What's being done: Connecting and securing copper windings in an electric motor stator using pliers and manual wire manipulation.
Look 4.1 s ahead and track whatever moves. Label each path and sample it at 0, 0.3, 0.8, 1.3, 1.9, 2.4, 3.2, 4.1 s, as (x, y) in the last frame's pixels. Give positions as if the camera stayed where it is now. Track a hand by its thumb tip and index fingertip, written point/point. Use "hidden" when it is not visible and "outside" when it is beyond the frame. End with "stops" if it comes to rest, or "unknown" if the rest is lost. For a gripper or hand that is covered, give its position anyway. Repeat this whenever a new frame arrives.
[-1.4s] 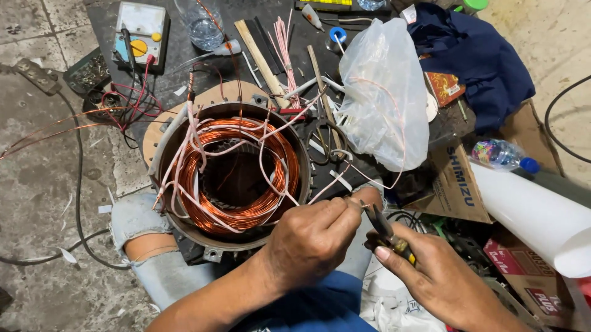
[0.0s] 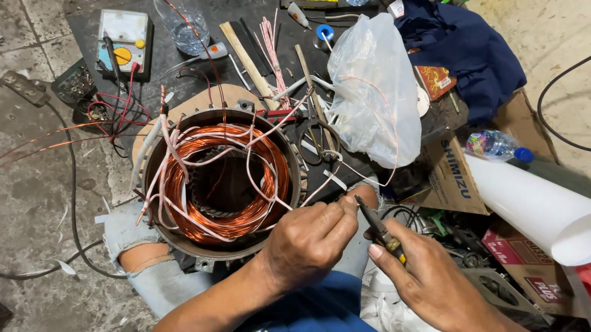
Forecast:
yellow and black needle-nose pliers: (381, 232) (377, 209) (384, 214) (374, 228) (380, 182) (384, 235) (378, 219) (391, 230)
sleeved copper lead wire: (356, 204) (352, 213) (352, 203) (353, 203) (347, 215) (363, 212) (361, 209) (365, 206)
left hand: (354, 209)/(352, 203) (346, 213)/(348, 217) (344, 212)/(348, 204) (344, 210)/(350, 198) (341, 216)/(344, 215) (347, 216)/(359, 204) (351, 218)/(359, 209) (353, 217)/(360, 204)
right hand: (371, 248)/(368, 242) (375, 193)/(374, 189) (372, 227)/(364, 208) (361, 242)/(361, 234) (361, 155)/(373, 141) (373, 253)/(359, 241) (360, 218)/(370, 208) (379, 245)/(368, 223)

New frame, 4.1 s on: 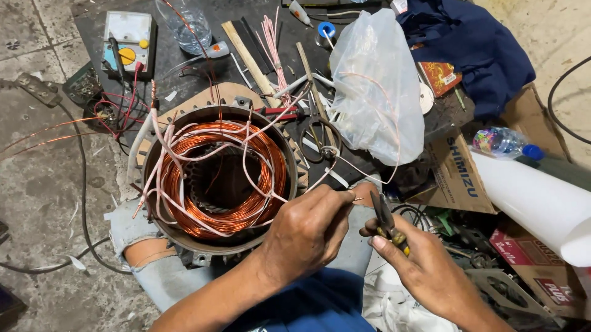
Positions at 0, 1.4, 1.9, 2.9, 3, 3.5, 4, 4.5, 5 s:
yellow and black needle-nose pliers: (387, 224) (372, 216) (365, 205) (378, 224) (373, 223) (369, 214) (371, 211) (381, 177) (373, 220)
left hand: (345, 209)/(353, 197) (349, 204)/(353, 197) (345, 203)/(353, 190) (344, 199)/(350, 200) (343, 198)/(351, 198) (344, 200)/(353, 189) (345, 205)/(344, 204) (340, 201)/(344, 204) (355, 206)/(350, 203)
right hand: (374, 238)/(365, 218) (364, 227)/(360, 213) (351, 208)/(349, 185) (365, 236)/(358, 220) (362, 234)/(358, 219) (358, 225)/(352, 209) (356, 206)/(370, 211) (365, 158)/(372, 145) (359, 229)/(355, 220)

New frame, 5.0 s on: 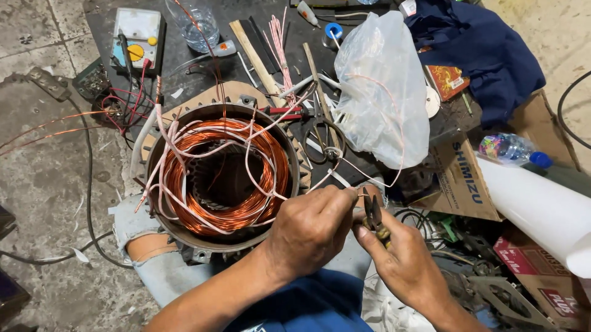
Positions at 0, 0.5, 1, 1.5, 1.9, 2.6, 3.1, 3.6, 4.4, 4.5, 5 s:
yellow and black needle-nose pliers: (375, 221) (374, 227) (385, 233) (380, 230) (368, 194) (402, 206) (402, 194) (400, 214) (386, 246) (388, 248) (390, 249)
sleeved copper lead wire: (361, 195) (363, 194) (365, 193) (362, 190) (346, 209) (365, 202) (364, 209) (366, 206) (364, 204) (364, 207) (359, 206)
left hand: (357, 206)/(352, 202) (356, 195)/(352, 199) (357, 194)/(354, 196) (359, 198)/(354, 192) (340, 207)/(336, 218) (352, 205)/(346, 213) (355, 208)/(345, 216) (357, 208)/(356, 209) (350, 208)/(351, 217) (347, 211)/(347, 226) (355, 214)/(348, 226)
right hand: (360, 230)/(356, 221) (359, 244)/(367, 254) (375, 252)/(376, 267) (363, 236)/(381, 265) (361, 168)/(370, 170) (379, 225)/(378, 227) (372, 211)/(367, 222) (382, 239)/(371, 225) (380, 265)/(366, 268) (383, 265)/(365, 271) (385, 269)/(370, 271)

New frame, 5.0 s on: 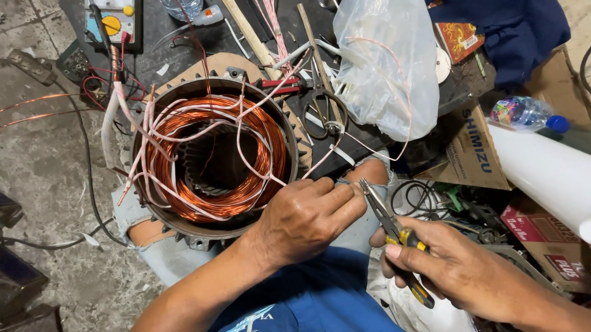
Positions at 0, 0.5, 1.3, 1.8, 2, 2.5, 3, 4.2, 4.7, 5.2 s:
yellow and black needle-nose pliers: (392, 229) (373, 180) (401, 203) (417, 184) (422, 200) (423, 200) (419, 200) (385, 220) (386, 214) (382, 198)
sleeved copper lead wire: (357, 187) (340, 196) (365, 194) (366, 195) (362, 199) (365, 204) (367, 200) (364, 192) (361, 192) (352, 200)
left hand: (353, 197)/(347, 208) (337, 193)/(330, 202) (354, 195)/(350, 196) (355, 197)/(351, 197) (358, 198)/(353, 200) (356, 203)/(351, 202) (357, 204)/(349, 200) (352, 195)/(355, 188) (353, 195)/(353, 190) (345, 189)/(344, 202)
right hand: (387, 250)/(371, 252) (361, 164)/(377, 161) (384, 224)/(371, 217) (369, 199)/(370, 192) (364, 202)/(368, 196) (371, 212)/(366, 195) (367, 205)/(366, 196) (371, 233)/(366, 217) (379, 223)/(383, 212) (372, 184)/(384, 182)

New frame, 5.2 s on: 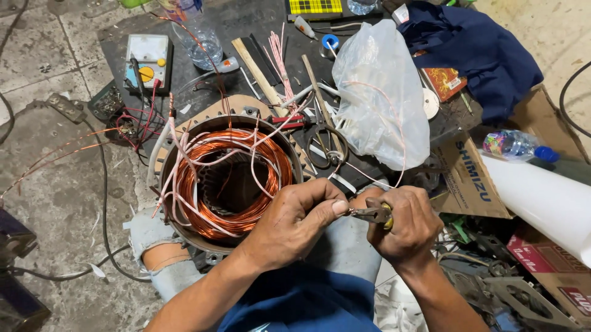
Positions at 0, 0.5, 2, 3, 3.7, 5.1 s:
yellow and black needle-nose pliers: (379, 215) (378, 213) (407, 217) (392, 217) (372, 204) (354, 216)
sleeved copper lead wire: (350, 211) (348, 215) (351, 209) (353, 221) (341, 199) (340, 187)
left hand: (344, 201)/(344, 213) (344, 206)/(340, 217) (345, 205)/(345, 213) (348, 215)/(347, 225) (343, 201)/(337, 205) (334, 185)/(338, 189)
right hand: (369, 202)/(380, 201) (376, 189)/(388, 193) (357, 210)/(356, 204) (355, 221)/(353, 227) (355, 207)/(363, 199) (345, 237)/(342, 244)

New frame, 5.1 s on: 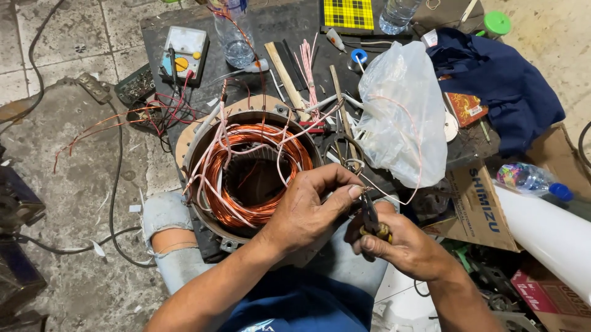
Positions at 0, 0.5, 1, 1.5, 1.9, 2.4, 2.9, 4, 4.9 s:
yellow and black needle-nose pliers: (371, 221) (404, 217) (402, 217) (407, 214) (407, 215) (394, 232) (398, 233) (400, 223) (401, 224)
sleeved copper lead wire: (364, 190) (369, 202) (370, 202) (373, 215) (373, 225) (367, 225) (366, 227) (370, 223) (367, 230)
left hand: (359, 188)/(361, 193) (363, 194)/(360, 204) (361, 200)/(365, 204) (366, 211)/(366, 214) (366, 219)/(367, 219) (361, 219)/(365, 221) (362, 221)/(366, 223) (366, 219)/(365, 222) (361, 224)/(366, 224)
right hand: (362, 240)/(355, 248) (404, 198)/(423, 199) (389, 230)/(381, 212) (375, 231)/(374, 229) (376, 239)/(372, 220) (400, 243)/(388, 226) (415, 246)/(394, 213) (415, 236)/(396, 208) (433, 219)/(412, 211)

